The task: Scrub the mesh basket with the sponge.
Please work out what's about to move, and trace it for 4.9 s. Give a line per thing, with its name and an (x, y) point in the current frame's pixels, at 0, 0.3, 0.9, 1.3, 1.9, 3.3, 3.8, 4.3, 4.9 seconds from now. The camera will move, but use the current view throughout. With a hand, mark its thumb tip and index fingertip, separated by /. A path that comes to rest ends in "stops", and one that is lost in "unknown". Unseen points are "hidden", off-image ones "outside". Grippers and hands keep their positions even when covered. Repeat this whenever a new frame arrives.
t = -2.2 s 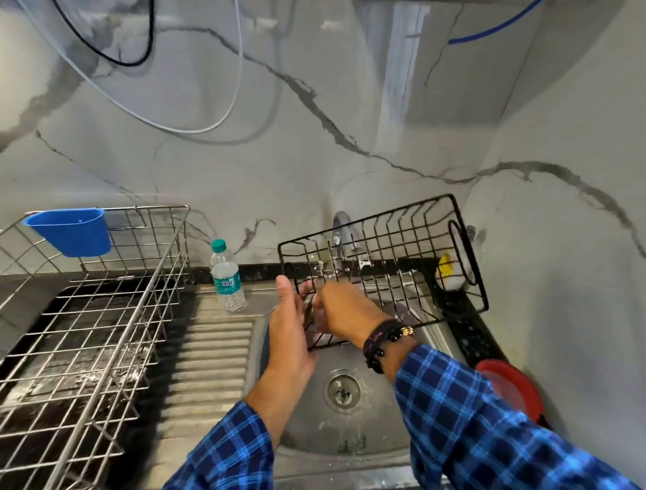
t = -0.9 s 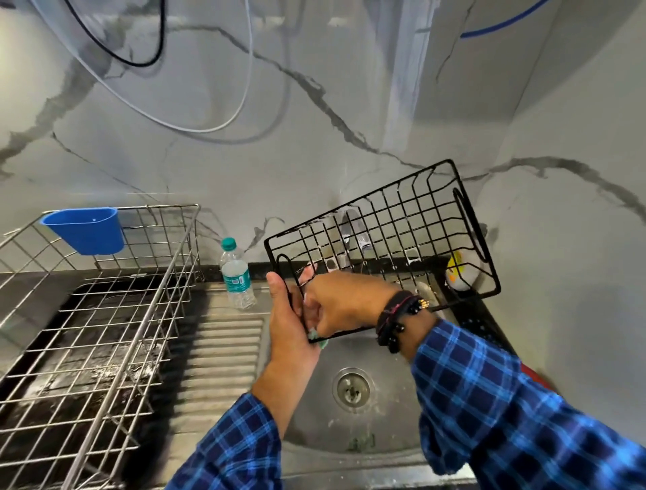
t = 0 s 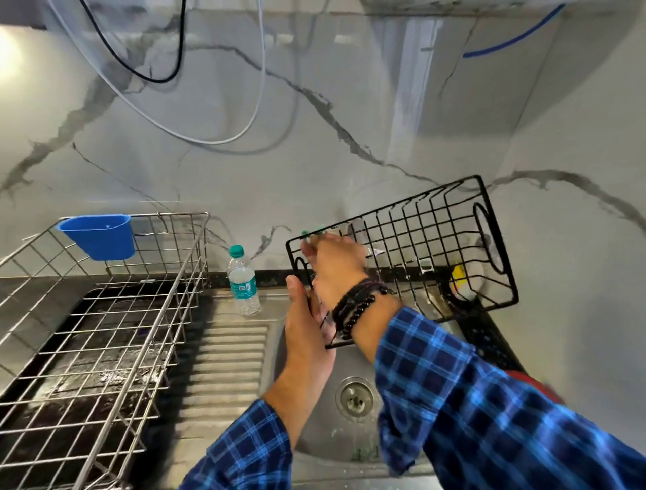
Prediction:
black wire mesh basket: (406, 259) (406, 251) (388, 254) (392, 249) (369, 255) (385, 255) (377, 253) (379, 264) (375, 278)
small green sponge: (306, 236) (297, 242) (283, 263) (285, 260) (394, 288) hidden hidden (373, 256) (393, 255)
left hand: (301, 273)/(334, 279) (318, 288)/(332, 286) (292, 284)/(327, 286) (288, 279)/(329, 285) (290, 234)/(304, 233) (313, 246)/(327, 250) (304, 243)/(303, 241) (290, 253)/(309, 261) (292, 264)/(304, 269)
right hand: (309, 244)/(312, 238) (297, 249)/(299, 242) (285, 272)/(286, 263) (294, 264)/(297, 254) (412, 286)/(404, 291) (330, 299)/(327, 296) (345, 294)/(343, 293) (386, 245)/(389, 234) (408, 239)/(413, 240)

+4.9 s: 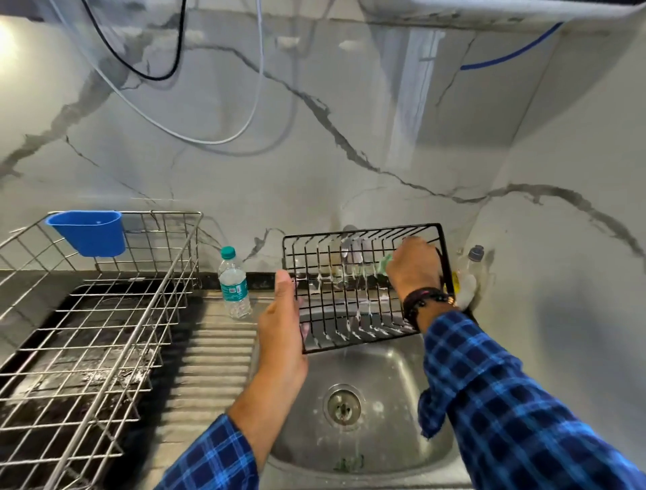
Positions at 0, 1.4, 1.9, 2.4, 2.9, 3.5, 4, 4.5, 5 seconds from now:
black wire mesh basket: (363, 287) (361, 283) (358, 285) (350, 286) (373, 337) (375, 377) (364, 317) (338, 321) (349, 342)
small green sponge: (385, 264) (413, 226) (359, 229) (337, 229) (371, 269) (382, 294) (369, 289) hidden hidden
left hand: (279, 270)/(293, 274) (281, 265)/(298, 275) (292, 275)/(296, 256) (332, 282)/(324, 313) (375, 306)/(352, 305) (376, 329)/(344, 323) (319, 301)/(329, 323) (273, 296)/(298, 301) (262, 322)/(295, 327)
right hand: (400, 248)/(405, 249) (407, 229)/(408, 225) (358, 230)/(352, 223) (344, 218)/(328, 217) (370, 255)/(362, 252) (378, 294)/(376, 308) (361, 293)/(357, 303) (375, 286)/(377, 276) (312, 348)/(304, 343)

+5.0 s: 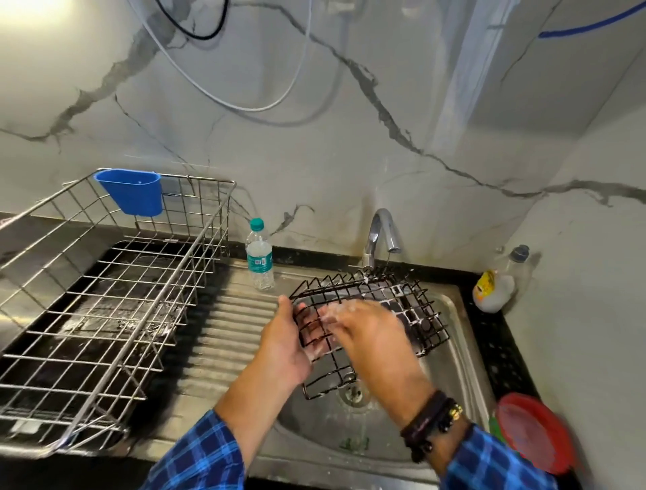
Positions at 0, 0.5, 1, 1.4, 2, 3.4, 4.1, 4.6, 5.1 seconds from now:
black wire mesh basket: (368, 328) (376, 313) (354, 325) (359, 336) (365, 335) (345, 270) (344, 265) stops
small green sponge: hidden hidden hidden hidden (427, 281) (376, 264) (374, 281) (381, 296) (400, 263)
left hand: (283, 296)/(316, 306) (284, 284)/(321, 294) (279, 280)/(316, 294) (300, 278)/(326, 306) (289, 292)/(320, 320) (267, 282)/(289, 277) (282, 283)/(297, 271) (279, 285)/(291, 271) (284, 286)/(303, 271)
right hand: (330, 329)/(322, 323) (348, 289)/(338, 288) (378, 259)/(372, 250) (350, 275)/(344, 272) (427, 271)/(421, 274) (379, 272)/(367, 264) (384, 291)/(372, 286) (386, 305)/(378, 302) (410, 268)/(400, 260)

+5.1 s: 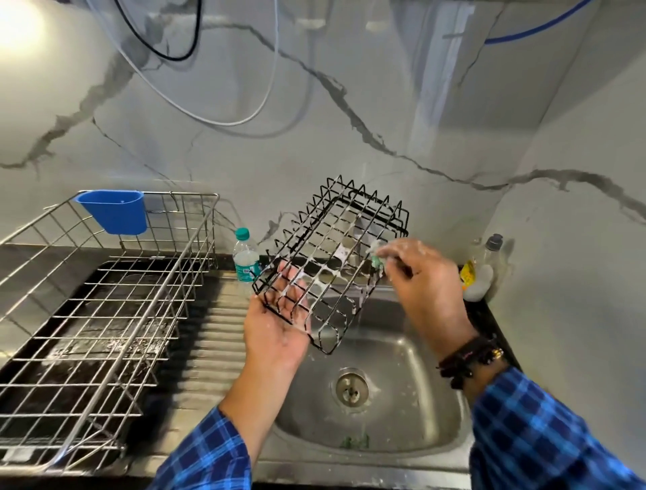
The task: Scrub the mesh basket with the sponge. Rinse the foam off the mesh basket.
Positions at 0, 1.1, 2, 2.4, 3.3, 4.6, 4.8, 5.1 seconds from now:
black wire mesh basket: (331, 263) (337, 314) (391, 296) (384, 295) (363, 294) (360, 285) (357, 289) (373, 280)
small green sponge: (378, 256) (507, 341) (521, 399) (521, 399) hidden hidden hidden hidden
left hand: (271, 289)/(288, 272) (269, 289)/(292, 301) (337, 273)/(363, 282) (332, 273)/(355, 282) (319, 263)/(332, 277) (324, 254)/(326, 267) (324, 251)/(331, 282) (344, 261)/(331, 255)
right hand: (388, 259)/(378, 253) (517, 338)/(512, 337) (365, 270)/(377, 263) (387, 276)/(395, 263) (401, 274)/(409, 271) (360, 274)/(368, 279) (363, 292)/(361, 285) (368, 297)/(370, 292)

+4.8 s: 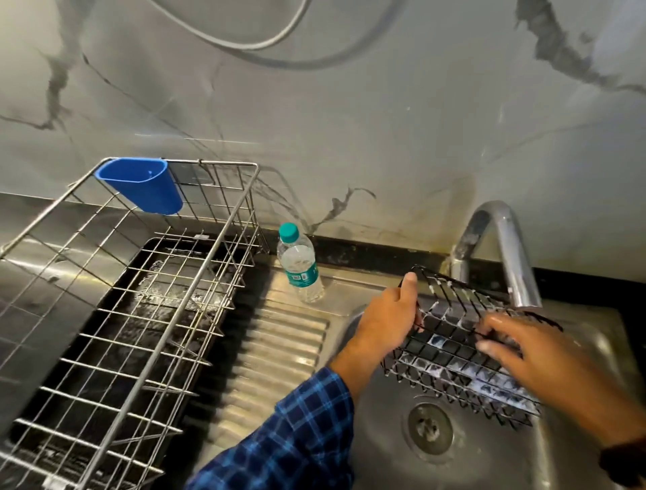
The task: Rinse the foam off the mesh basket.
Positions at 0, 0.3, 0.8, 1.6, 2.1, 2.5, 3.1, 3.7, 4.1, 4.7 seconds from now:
black wire mesh basket: (466, 346) (498, 331) (563, 328) (574, 353) (553, 368) (520, 355) (495, 378) (490, 379) (491, 371) (475, 355)
left hand: (413, 271)/(420, 315) (449, 295)/(424, 271) (463, 297)/(471, 312) (470, 294)/(493, 324) (456, 295)/(505, 330) (446, 287)/(458, 305) (487, 303)/(492, 312) (461, 283)/(452, 315) (509, 306)/(508, 324) (466, 315)/(431, 314)
right hand: (477, 350)/(474, 343) (482, 352)/(486, 344) (530, 396)/(520, 359) (537, 387)/(568, 348) (495, 333)/(515, 310) (528, 319)/(535, 335) (497, 305)/(470, 313) (535, 332)/(514, 352) (532, 276)/(524, 314) (561, 288)/(555, 337)

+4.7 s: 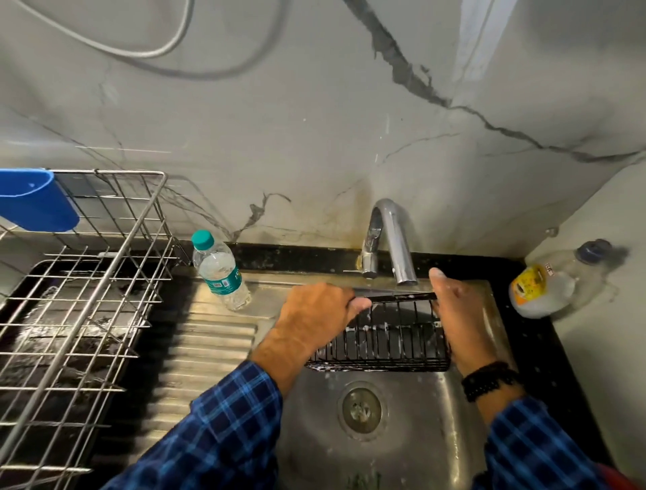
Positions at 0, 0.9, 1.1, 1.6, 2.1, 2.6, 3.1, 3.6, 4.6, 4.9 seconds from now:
black wire mesh basket: (378, 331) (388, 337) (391, 347) (385, 352) (386, 339) (381, 348) (387, 330) (387, 348) (377, 340) (389, 347)
left hand: (369, 298)/(345, 303) (384, 235)/(378, 274) (386, 252)/(385, 281) (396, 273)/(376, 297) (357, 282)/(354, 310) (394, 281)/(381, 304) (345, 264)/(336, 302) (391, 276)/(378, 304) (348, 290)/(328, 310) (382, 292)/(358, 312)
right hand: (433, 266)/(434, 306) (416, 267)/(408, 298) (432, 269)/(414, 303) (418, 288)/(411, 299) (453, 286)/(430, 310) (401, 292)/(393, 294) (444, 279)/(436, 309) (415, 272)/(411, 303) (444, 281)/(428, 302) (391, 297)/(393, 323)

